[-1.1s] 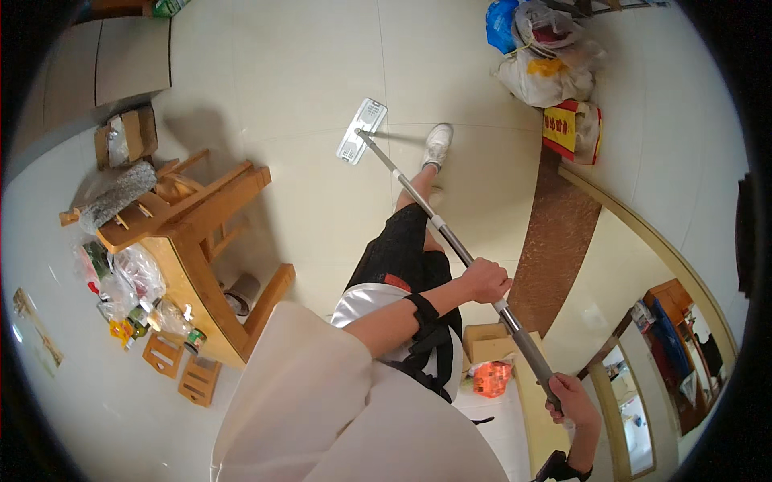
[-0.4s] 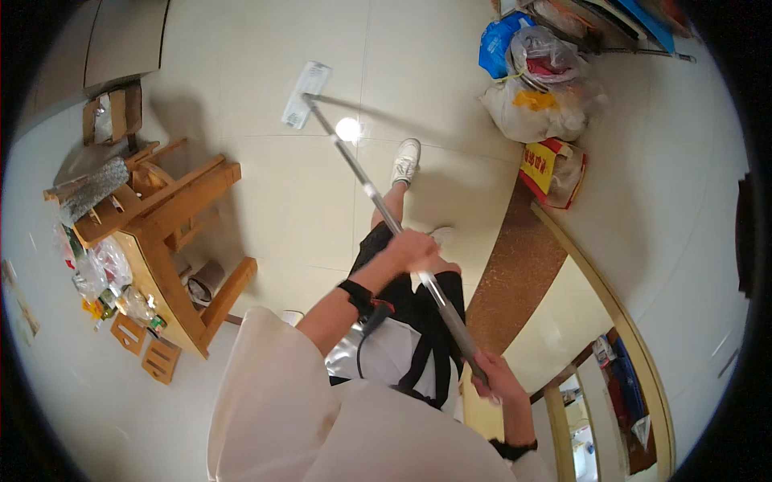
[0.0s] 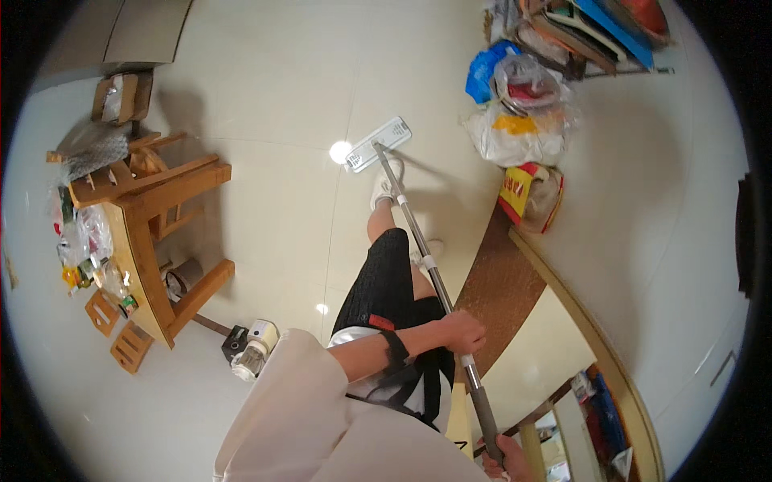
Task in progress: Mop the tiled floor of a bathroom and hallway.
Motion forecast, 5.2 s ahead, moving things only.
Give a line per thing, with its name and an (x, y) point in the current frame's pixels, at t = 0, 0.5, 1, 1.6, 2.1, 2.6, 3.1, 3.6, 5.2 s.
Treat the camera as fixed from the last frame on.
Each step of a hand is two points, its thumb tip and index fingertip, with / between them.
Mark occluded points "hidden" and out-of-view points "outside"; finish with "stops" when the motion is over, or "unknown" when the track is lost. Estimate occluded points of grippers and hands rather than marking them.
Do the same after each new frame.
flat mop with metal handle: (428, 261) (359, 87) (353, 63) (430, 153) outside (367, 42) (363, 6) (407, 80) (418, 151)
left hand: (480, 342)/(469, 341) (402, 119)/(395, 125) (393, 110)/(387, 91) (483, 241)/(480, 234) (360, 25)/(343, 15) (420, 101)/(420, 93) (390, 50)/(392, 48) (424, 132)/(430, 134) (445, 205)/(433, 207)
right hand: (503, 433)/(485, 446) (455, 225)/(434, 243) (435, 189)/(418, 207) (528, 336)/(516, 354) (396, 61)/(390, 84) (454, 207)/(453, 234) (415, 111)/(416, 137) (435, 264)/(427, 302) (455, 332)/(440, 357)

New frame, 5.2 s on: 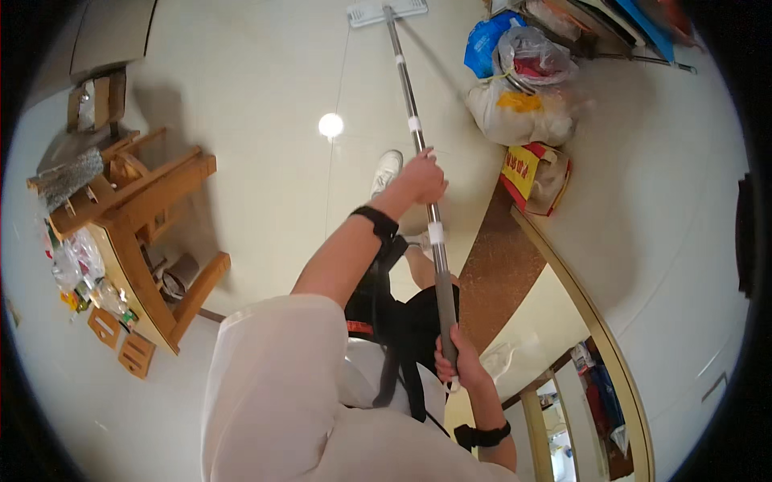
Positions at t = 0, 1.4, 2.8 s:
flat mop with metal handle: (417, 137) (386, 245) (459, 309)
left hand: (446, 194)/(433, 195) (414, 251)/(403, 258) (490, 313)/(487, 314)
right hand: (458, 330)/(443, 354) (475, 350)/(475, 362) (539, 374)/(539, 384)

